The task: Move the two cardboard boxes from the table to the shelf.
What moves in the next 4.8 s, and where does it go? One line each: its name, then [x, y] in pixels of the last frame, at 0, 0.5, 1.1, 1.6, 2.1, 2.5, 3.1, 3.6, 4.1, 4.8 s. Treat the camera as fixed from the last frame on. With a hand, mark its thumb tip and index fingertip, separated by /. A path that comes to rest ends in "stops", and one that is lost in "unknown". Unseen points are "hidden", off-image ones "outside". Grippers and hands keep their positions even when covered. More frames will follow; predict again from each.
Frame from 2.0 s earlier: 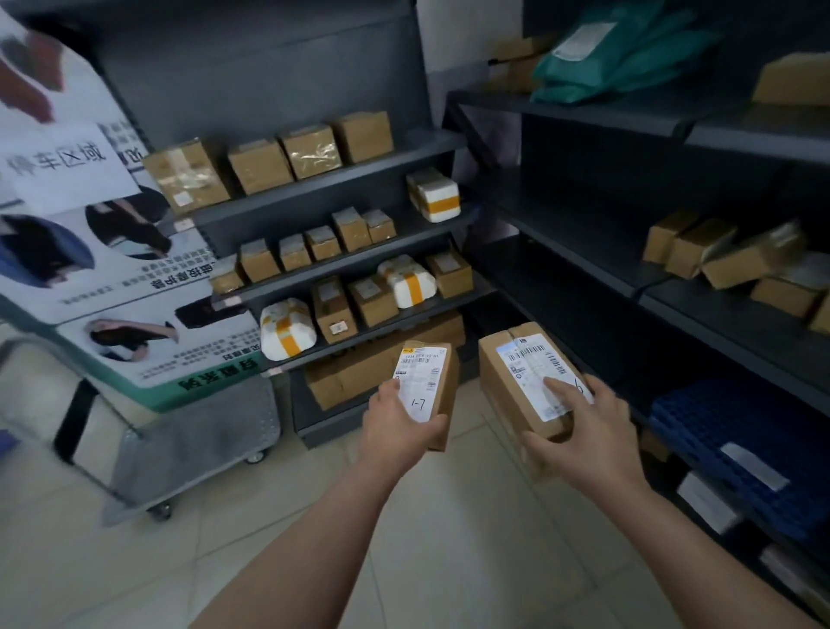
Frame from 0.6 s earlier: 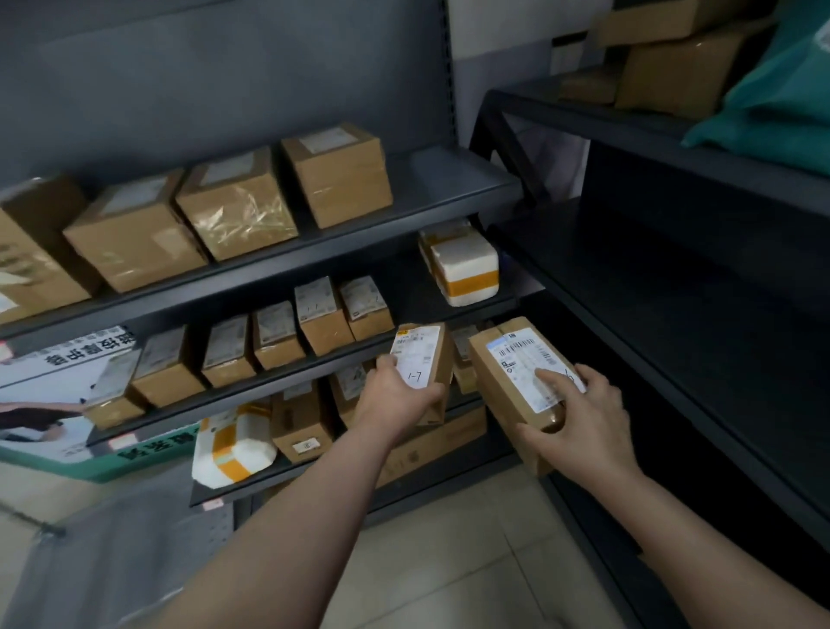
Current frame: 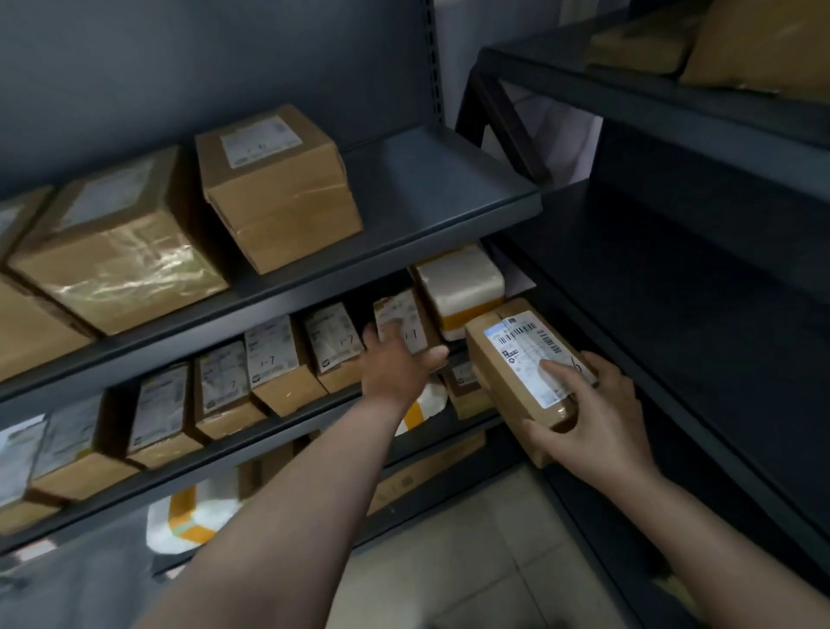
tall cardboard box with barcode label: [524, 371] [524, 377] [512, 393] [477, 318] [425, 175] [395, 170] [375, 158] [402, 142] stops
plain medium cardboard box: [29, 292] [29, 292] [29, 292] [29, 292] [29, 292] [29, 292] [29, 292] outside outside outside
medium cardboard box marked 1-6: [279, 188] [279, 188] [279, 188] [279, 188] [279, 188] [279, 188] [264, 186] [303, 172] stops
left hand: [439, 347]/[394, 322] [396, 366]/[405, 322] [394, 408]/[390, 366] [346, 418]/[351, 369] [370, 209]/[359, 152] [390, 142]/[366, 115] [355, 151]/[325, 87] [12, 316]/outside outside outside
right hand: [525, 427]/[543, 363] [518, 423]/[539, 363] [525, 464]/[541, 392] [480, 442]/[517, 339] [421, 196]/[447, 96] [414, 158]/[401, 91] [383, 154]/[370, 76] [65, 245]/[42, 197] outside outside

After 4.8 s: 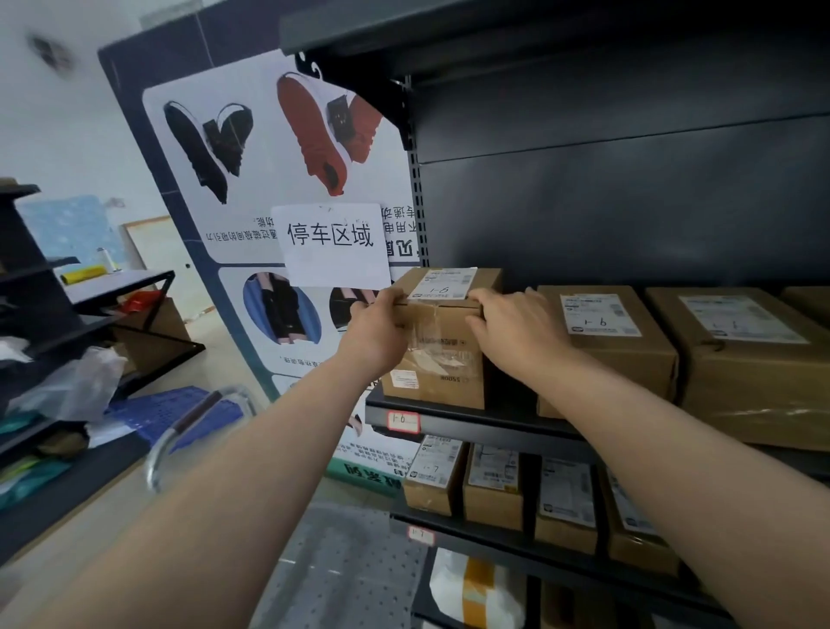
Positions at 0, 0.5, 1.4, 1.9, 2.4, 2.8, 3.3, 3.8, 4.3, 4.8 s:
large taped cardboard box with printing: [441, 337] [447, 334] [432, 337] [424, 334] stops
plain medium cardboard box: [607, 348] [597, 353] [553, 352] [544, 348] stops
cardboard box with shiny tape: [752, 363] [752, 363] [752, 363] [747, 364] [693, 361] [684, 362] [654, 353] stops
medium cardboard box marked 1-6: [814, 309] [814, 309] [814, 309] outside [813, 365] [822, 371] [807, 374] [827, 374] outside outside
left hand: [393, 321]/[398, 286] [455, 330]/[470, 278] [475, 311]/[502, 257] [782, 371]/[760, 314] [721, 374]/[724, 326] [735, 381]/[720, 324] outside outside outside outside
right hand: [467, 307]/[472, 291] [552, 377]/[556, 310] [555, 375]/[547, 301] outside outside outside outside outside outside outside

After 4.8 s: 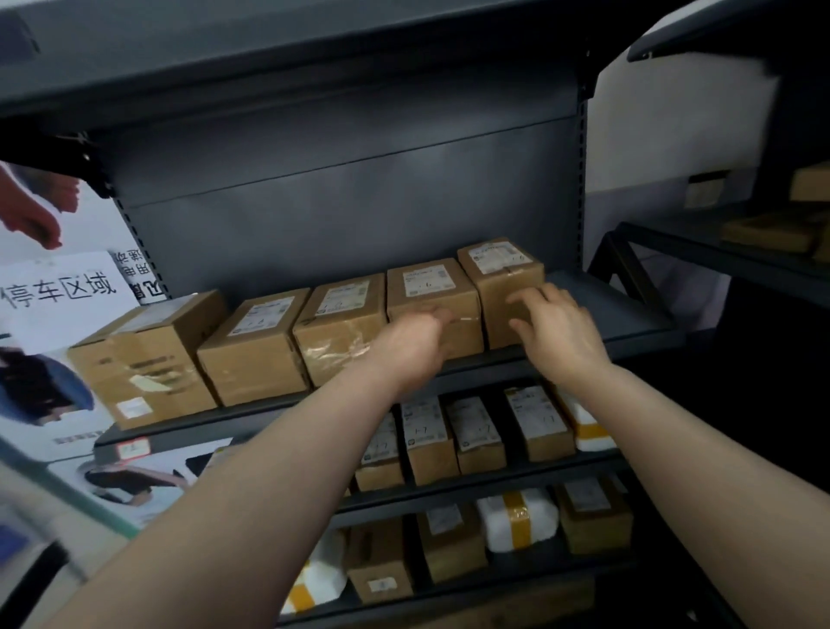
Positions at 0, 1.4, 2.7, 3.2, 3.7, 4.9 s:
small taped cardboard box: [377, 454] [377, 454] [377, 454] [379, 449] [408, 446] [416, 445]
narrow tall cardboard box marked 1-7: [428, 438] [428, 438] [428, 438] [422, 438] [448, 432] [458, 435]
short labelled cardboard box: [476, 433] [481, 432] [500, 431] [506, 431] stops
left hand: [448, 343]/[457, 308] [474, 464]/[479, 422] [470, 458]/[476, 415] [372, 487]/[379, 436] [398, 472]/[409, 435] [264, 501]/[273, 449]
right hand: [513, 318]/[511, 296] [562, 467]/[537, 418] [531, 458]/[505, 425] [404, 471]/[407, 428] [434, 457]/[439, 425] [313, 496]/[301, 465]

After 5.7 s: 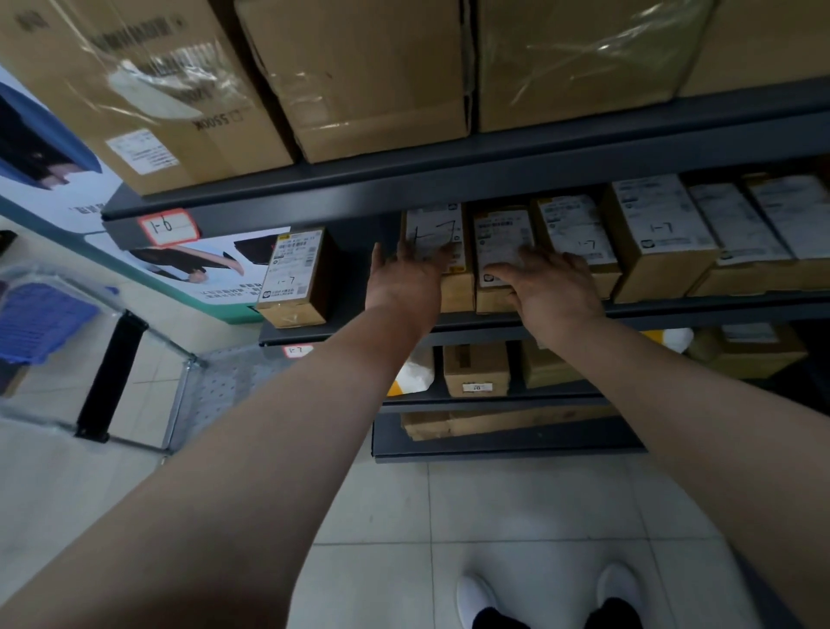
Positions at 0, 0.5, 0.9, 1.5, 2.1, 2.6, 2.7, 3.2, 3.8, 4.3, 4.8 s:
small flat cardboard box: [294, 276] [297, 270] [320, 273] [365, 270] [362, 278] stops
long cardboard box with small sticker: [476, 370] [476, 370] [476, 370] [476, 370] [476, 370] [476, 370] [476, 370] [476, 370] [473, 347] [452, 342] [452, 351]
cardboard box marked 8: [547, 364] [547, 364] [547, 364] [547, 364] [547, 364] [547, 364] [547, 364] [547, 364] [547, 364] [547, 364] [545, 344]
left hand: [421, 287]/[450, 231] [319, 320]/[299, 259] [325, 320]/[333, 276] [365, 326]/[378, 276] [362, 380]/[357, 324] [462, 512]/[450, 458] [479, 541]/[465, 484] [427, 515]/[422, 469] [397, 395]/[398, 348] [387, 394]/[395, 352] [506, 386]/[508, 345]
right hand: [514, 293]/[489, 259] [438, 305]/[406, 254] [454, 302]/[407, 246] [447, 299]/[406, 250] [467, 369]/[437, 314] [597, 521]/[562, 461] [613, 536]/[583, 482] [532, 499]/[524, 456] [482, 385]/[473, 343] [457, 375]/[447, 337] [563, 376]/[579, 335]

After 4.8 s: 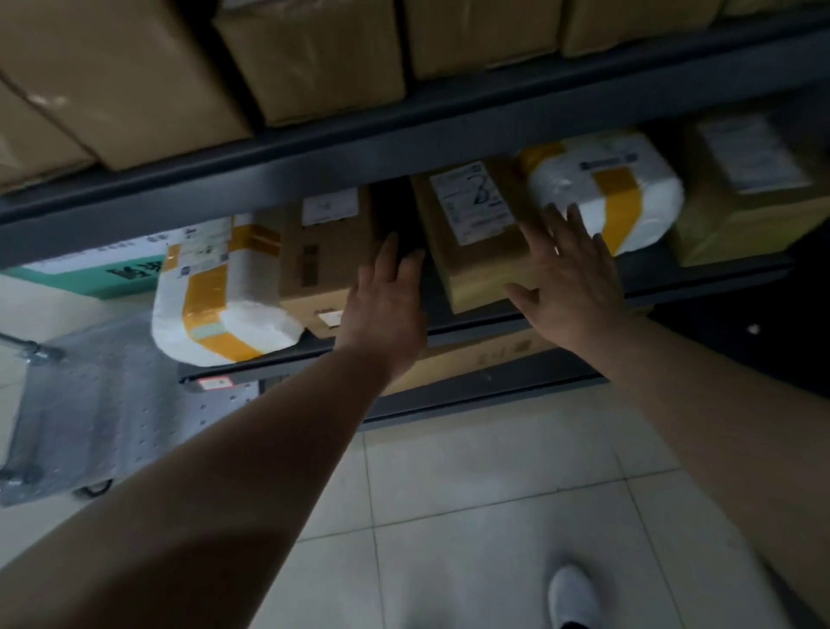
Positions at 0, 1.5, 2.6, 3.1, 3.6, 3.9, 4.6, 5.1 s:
long cardboard box with small sticker: [327, 259] [348, 271] stops
cardboard box marked 8: [477, 231] [460, 248] stops
white foam box with yellow tape: [607, 192] [590, 217] [610, 206] [628, 204] [596, 233] stops
cardboard box marked 1-8: [750, 182] [807, 165] [761, 176] [768, 176] [757, 194] stops
left hand: [419, 305]/[415, 236] [577, 261]/[586, 186] [664, 259]/[660, 176] [646, 264]/[658, 176] [555, 346]/[531, 298] [440, 435]/[419, 383] unknown
right hand: [507, 277]/[528, 205] [684, 263]/[695, 167] [762, 243]/[755, 185] [751, 255]/[743, 191] [660, 324]/[638, 295] [614, 395]/[587, 334] unknown

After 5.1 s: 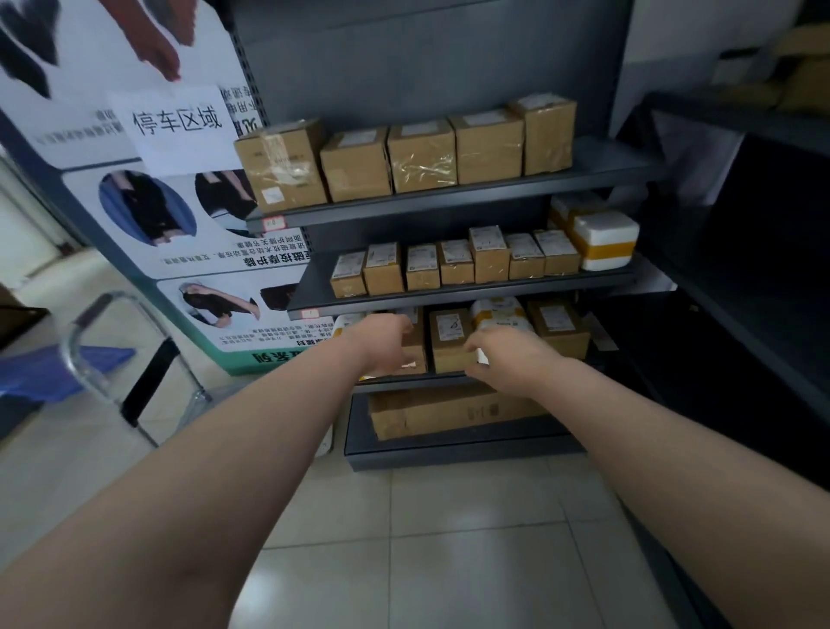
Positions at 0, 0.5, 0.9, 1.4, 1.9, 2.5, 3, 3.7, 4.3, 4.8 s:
small flat cardboard box: [349, 274] [349, 274] [349, 274] [349, 274] [348, 263] [343, 272] [307, 274] stops
small cardboard box with yellow-cornered label: [383, 267] [383, 267] [383, 267] [383, 267] [383, 267] [377, 267] [340, 270] stops
small labelled cardboard box: [421, 266] [421, 266] [421, 266] [421, 266] [421, 260] [418, 272] [379, 272] [372, 265] [379, 260] [379, 260]
short labelled cardboard box: [524, 255] [524, 255] [524, 255] [524, 255] [524, 255] [524, 255] [524, 255] [524, 255] [519, 245] [506, 249]
left hand: [417, 351]/[410, 319] [372, 339]/[374, 304] [303, 332]/[311, 291] [306, 334]/[309, 309] [358, 279]/[356, 258] [356, 282]/[362, 253] [312, 289]/[327, 257] [356, 269]/[377, 243] [465, 269]/[460, 239] [447, 273]/[458, 230]
right hand: [466, 365]/[462, 344] [425, 346]/[429, 317] [370, 357]/[381, 326] [389, 341]/[397, 317] [414, 274]/[417, 256] [408, 279]/[396, 266] [373, 284]/[357, 269] [413, 277]/[403, 255] [512, 269]/[510, 236] [498, 271]/[492, 234]

